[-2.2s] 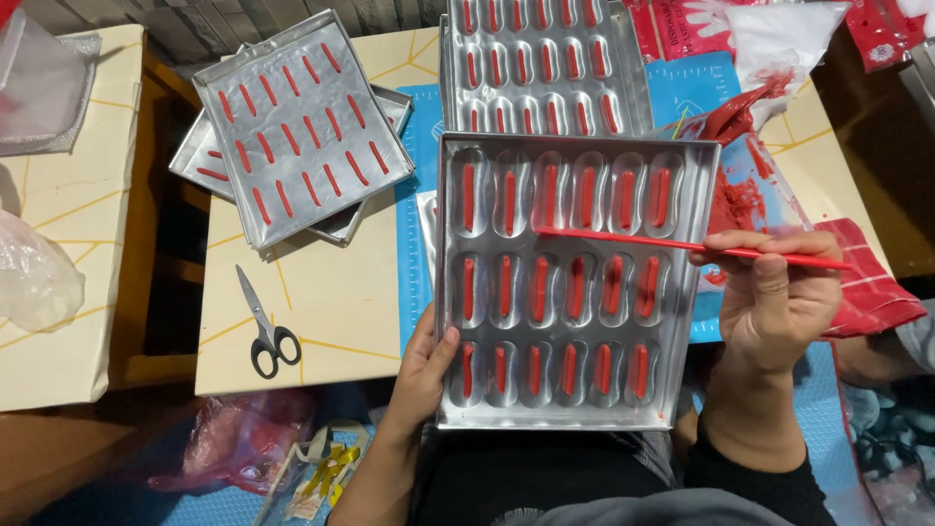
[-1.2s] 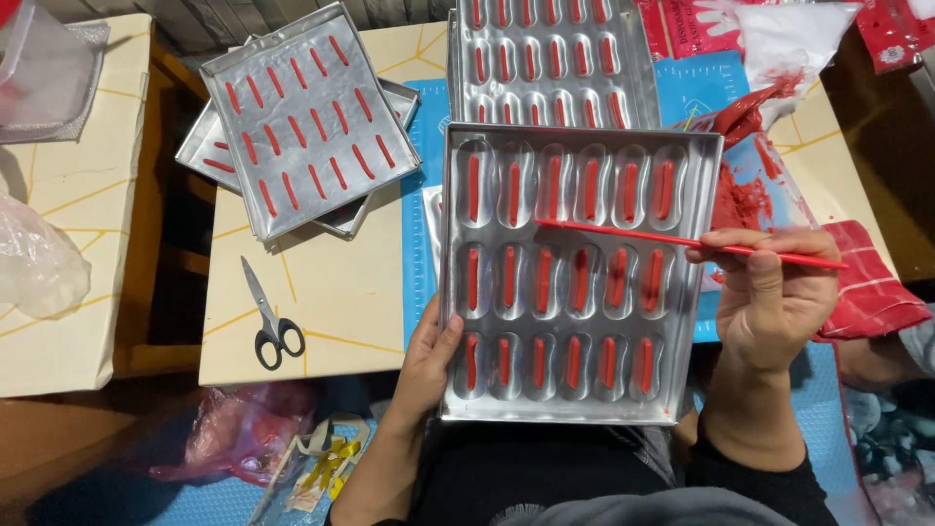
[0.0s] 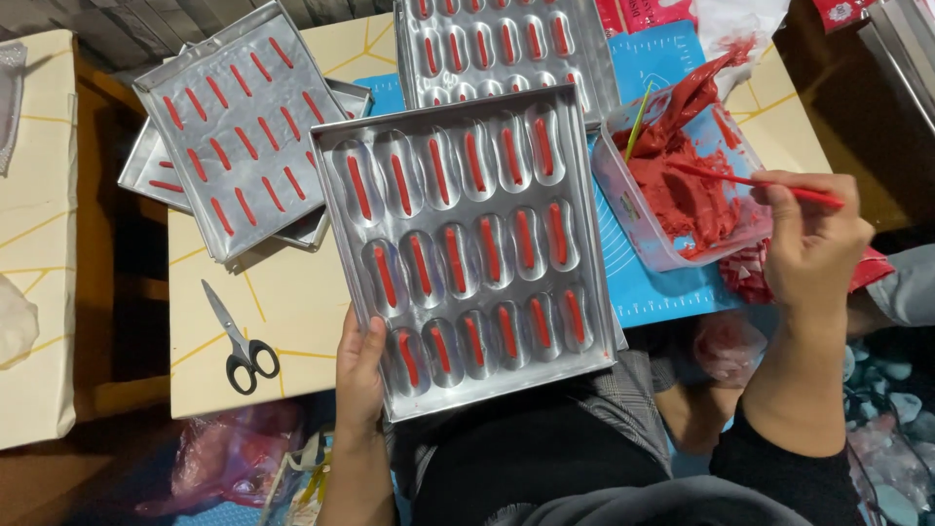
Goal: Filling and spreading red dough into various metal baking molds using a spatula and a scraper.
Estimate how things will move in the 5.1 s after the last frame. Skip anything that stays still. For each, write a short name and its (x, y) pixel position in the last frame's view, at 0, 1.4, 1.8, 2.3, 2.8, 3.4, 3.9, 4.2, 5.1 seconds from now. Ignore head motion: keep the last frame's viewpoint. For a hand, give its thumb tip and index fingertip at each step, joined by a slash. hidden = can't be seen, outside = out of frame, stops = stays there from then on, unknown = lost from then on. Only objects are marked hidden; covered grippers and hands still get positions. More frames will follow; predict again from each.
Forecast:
deep-rimmed metal mold tray: (467, 251) (489, 220) (533, 233) (528, 235) (533, 243) (529, 239) (504, 211) (500, 205) (525, 205)
red silicone spatula: (752, 183) (684, 269) (612, 282) (685, 240) (653, 245) (649, 246) (615, 326) (611, 333) (560, 322)
left hand: (376, 319)/(379, 283) (396, 298)/(404, 262) (427, 312)/(432, 270) (424, 314)/(419, 270) (424, 323)/(427, 279) (419, 319)/(426, 275) (416, 292)/(414, 252) (426, 292)/(419, 250) (438, 283)/(439, 242)
right hand: (779, 181)/(780, 182) (730, 267)/(753, 262) (659, 279)/(677, 268) (757, 247)/(773, 242) (714, 250)/(732, 243) (710, 253)/(730, 247) (670, 322)/(697, 316) (645, 317)/(676, 310) (585, 305)/(613, 293)

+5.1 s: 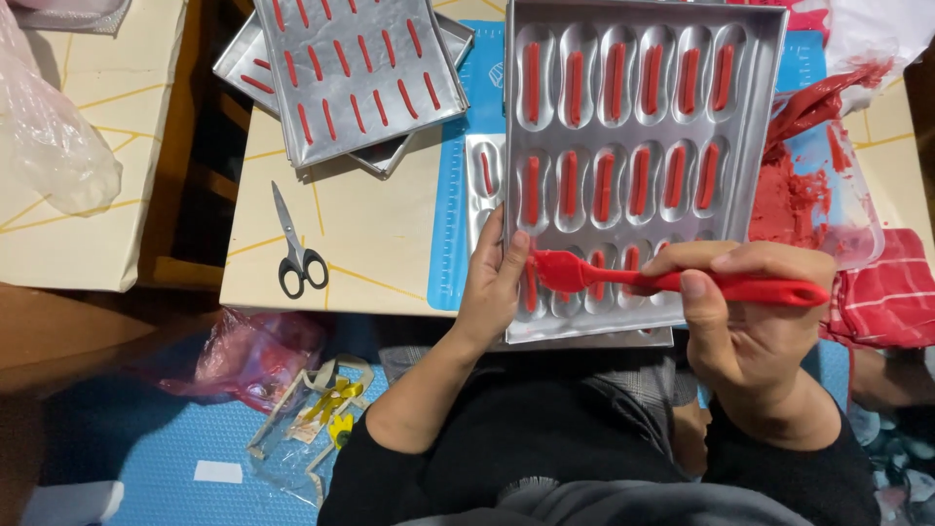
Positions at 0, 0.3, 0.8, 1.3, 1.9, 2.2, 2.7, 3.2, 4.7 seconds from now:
deep-rimmed metal mold tray: (631, 172) (600, 119) (602, 113) (602, 113) (595, 108) (594, 108) (600, 114) (605, 120) (635, 158)
red silicone spatula: (672, 282) (695, 283) (627, 287) (639, 303) (640, 313) (652, 314) (643, 295) (635, 309) (797, 266)
left hand: (522, 230)/(526, 193) (492, 181)/(492, 145) (499, 174)/(501, 137) (499, 174)/(502, 138) (491, 168)/(488, 134) (489, 168)/(488, 139) (500, 181)/(499, 142) (500, 181)/(501, 151) (524, 202)/(521, 168)
right hand: (706, 270)/(742, 263) (736, 282)/(770, 284) (649, 303)/(667, 298) (661, 320)/(685, 319) (664, 347)/(684, 342) (682, 346)/(701, 334) (664, 311)/(691, 309) (651, 337)/(673, 337) (899, 296)/(918, 284)

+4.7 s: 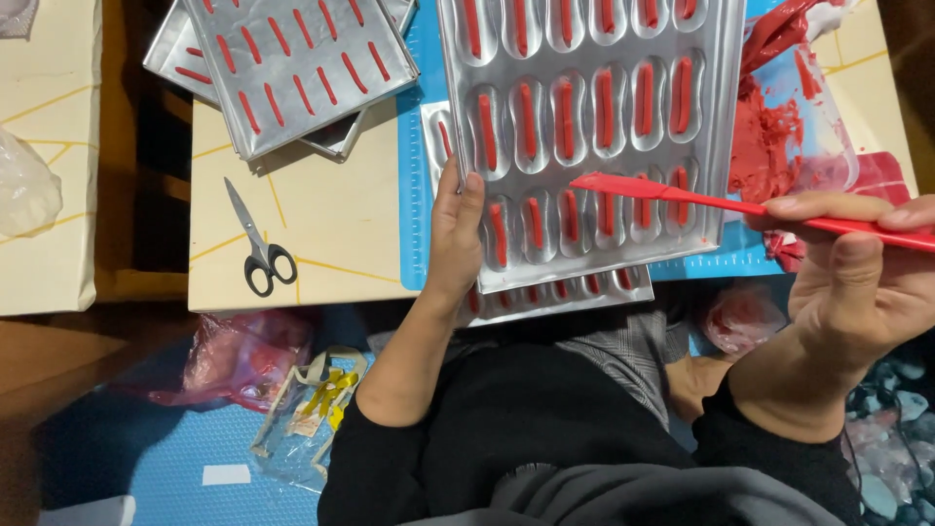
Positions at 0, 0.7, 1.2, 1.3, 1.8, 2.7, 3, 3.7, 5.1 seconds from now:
deep-rimmed metal mold tray: (587, 114) (607, 120) (594, 123) (594, 125) (602, 135) (565, 120) (563, 116) (552, 115) (520, 116)
red silicone spatula: (760, 210) (700, 228) (748, 228) (742, 234) (717, 244) (798, 219) (820, 206) (811, 209) (886, 151)
left hand: (475, 175)/(473, 138) (483, 189)/(467, 159) (475, 189)/(471, 151) (474, 191)/(480, 150) (478, 200)/(477, 160) (446, 194)/(455, 152) (445, 189)/(454, 149) (438, 185)/(448, 146) (404, 187)/(418, 161)
right hand: (863, 231)/(883, 216) (756, 235)/(788, 226) (830, 238)/(854, 232) (814, 242)/(841, 233) (793, 253)/(814, 244) outside/(902, 224) outside/(911, 216) (908, 222)/(896, 225) outside

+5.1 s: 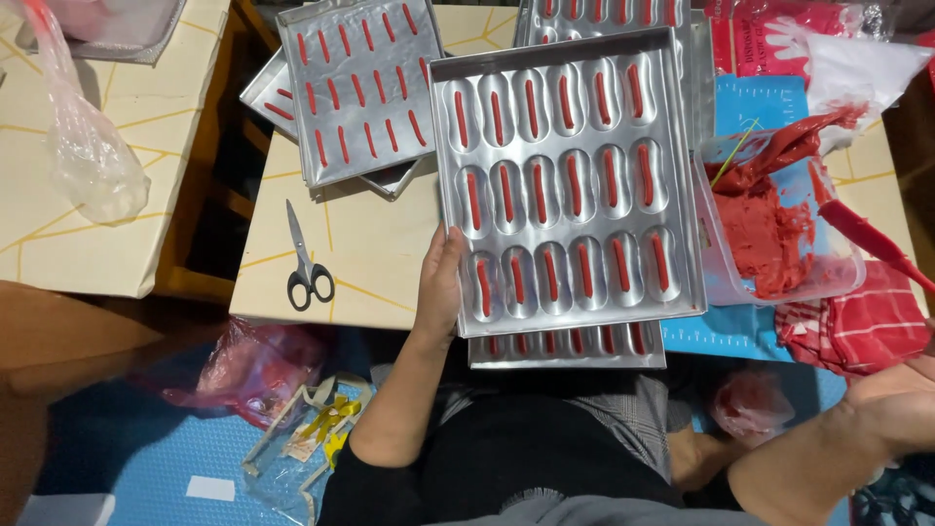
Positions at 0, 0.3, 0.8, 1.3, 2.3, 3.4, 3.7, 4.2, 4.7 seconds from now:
deep-rimmed metal mold tray: (562, 183) (531, 176) (374, 74) (361, 71) (367, 74) stops
red silicone spatula: (894, 257) (873, 258) (871, 263) (867, 266) (844, 256) (850, 277) stops
metal mold tray with oval cavities: (606, 15) (606, 15) (606, 15) (606, 15) (606, 15) (606, 15) (649, 34) (644, 42) (655, 23)
left hand: (454, 228)/(467, 208) (429, 224)/(443, 206) (304, 138)/(311, 129) (311, 121)/(313, 123) (320, 141)/(327, 124) (521, 103)/(519, 89) (523, 94)/(515, 83) (533, 94)/(514, 82) (557, 59)/(554, 64)
right hand: outside outside/(929, 306) outside/(926, 306) outside/(931, 298) (922, 311)/(904, 284) (915, 302)/(930, 313) (911, 301)/(921, 307) stops

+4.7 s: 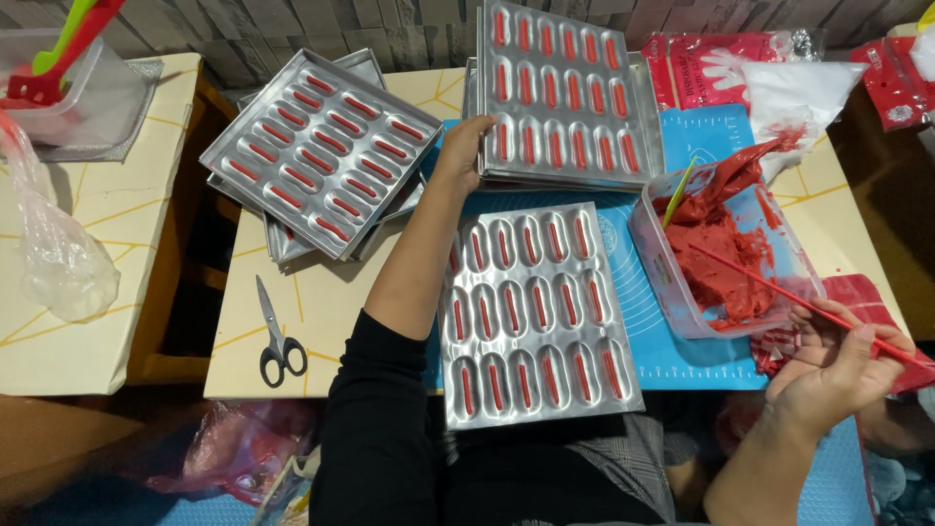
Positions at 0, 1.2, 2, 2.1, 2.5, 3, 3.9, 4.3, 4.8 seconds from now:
red silicone spatula: (806, 304) (786, 315) (781, 315) (782, 316) (783, 316) (787, 318) stops
metal mold tray with oval cavities: (562, 91) (409, 129) (322, 137) (320, 134) (319, 139) stops
metal mold tray with oval cavities: (529, 308) (529, 308) (529, 308) (529, 308) (529, 308) (529, 308) (512, 316) (523, 327) (554, 105)
left hand: (496, 117)/(496, 120) (331, 226)/(328, 200) (239, 177)/(240, 168) (237, 175)/(238, 168) (226, 165)/(244, 203) (337, 252)/(332, 254) (421, 409)/(432, 397) (406, 408)/(416, 404) (450, 209)/(456, 211)
right hand: (864, 323)/(876, 328) (824, 312)/(834, 320) (824, 318)/(835, 322) (822, 317)/(835, 321) (817, 317)/(830, 322) (819, 318)/(838, 324) (819, 314)/(841, 324) (822, 317)/(839, 321) (823, 316)/(835, 320)

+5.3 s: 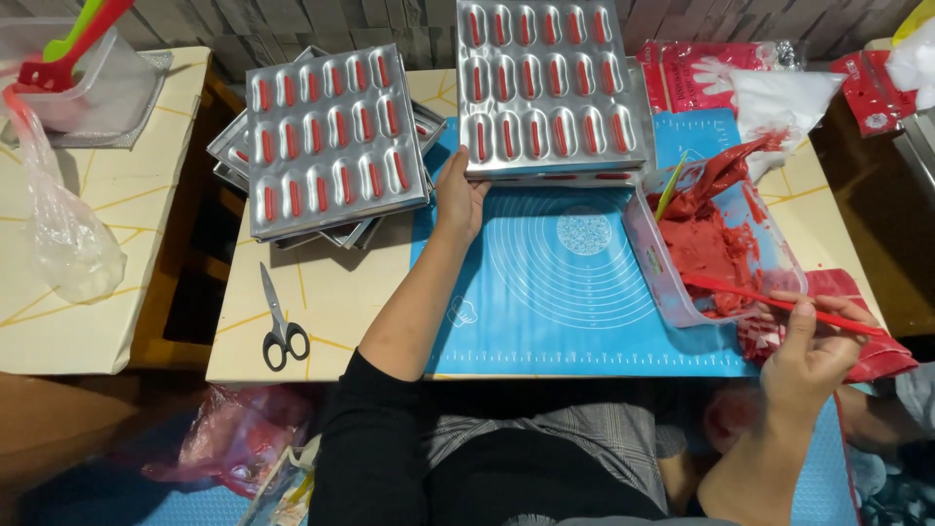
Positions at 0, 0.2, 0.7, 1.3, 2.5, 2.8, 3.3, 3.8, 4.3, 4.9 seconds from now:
red silicone spatula: (783, 304) (784, 304) (785, 304) (783, 301) (726, 309) (689, 299) (684, 284) stops
metal mold tray with oval cavities: (546, 80) (551, 95) stops
clear plastic tub of red dough: (711, 248) (711, 248) (711, 248) (711, 248) (656, 269) (622, 273) (620, 281) stops
green plastic scraper: (669, 188) (669, 188) (669, 188) (669, 188) (669, 188) (669, 188) (646, 193) (626, 196) (610, 199) (609, 206)
piping bag with red dough: (723, 169) (723, 169) (723, 169) (723, 169) (694, 190) (664, 195) (677, 196) (711, 195) (709, 168) (670, 183)
left hand: (464, 149)/(476, 143) (468, 149)/(478, 146) (477, 148)/(485, 143) (507, 166)/(464, 143) (598, 266)/(584, 278) (565, 278)/(553, 289) (653, 212)/(628, 194) (674, 196)/(671, 205) (611, 231)/(604, 186) (590, 228)/(581, 218)
right hand: (812, 302)/(822, 306) (812, 302)/(822, 306) (814, 302)/(823, 305) (812, 299)/(821, 303) (762, 312)/(750, 303) (727, 297)/(717, 295) (717, 278)/(708, 271) (748, 271)/(730, 269) (703, 188)/(694, 149) (718, 143)/(724, 164)

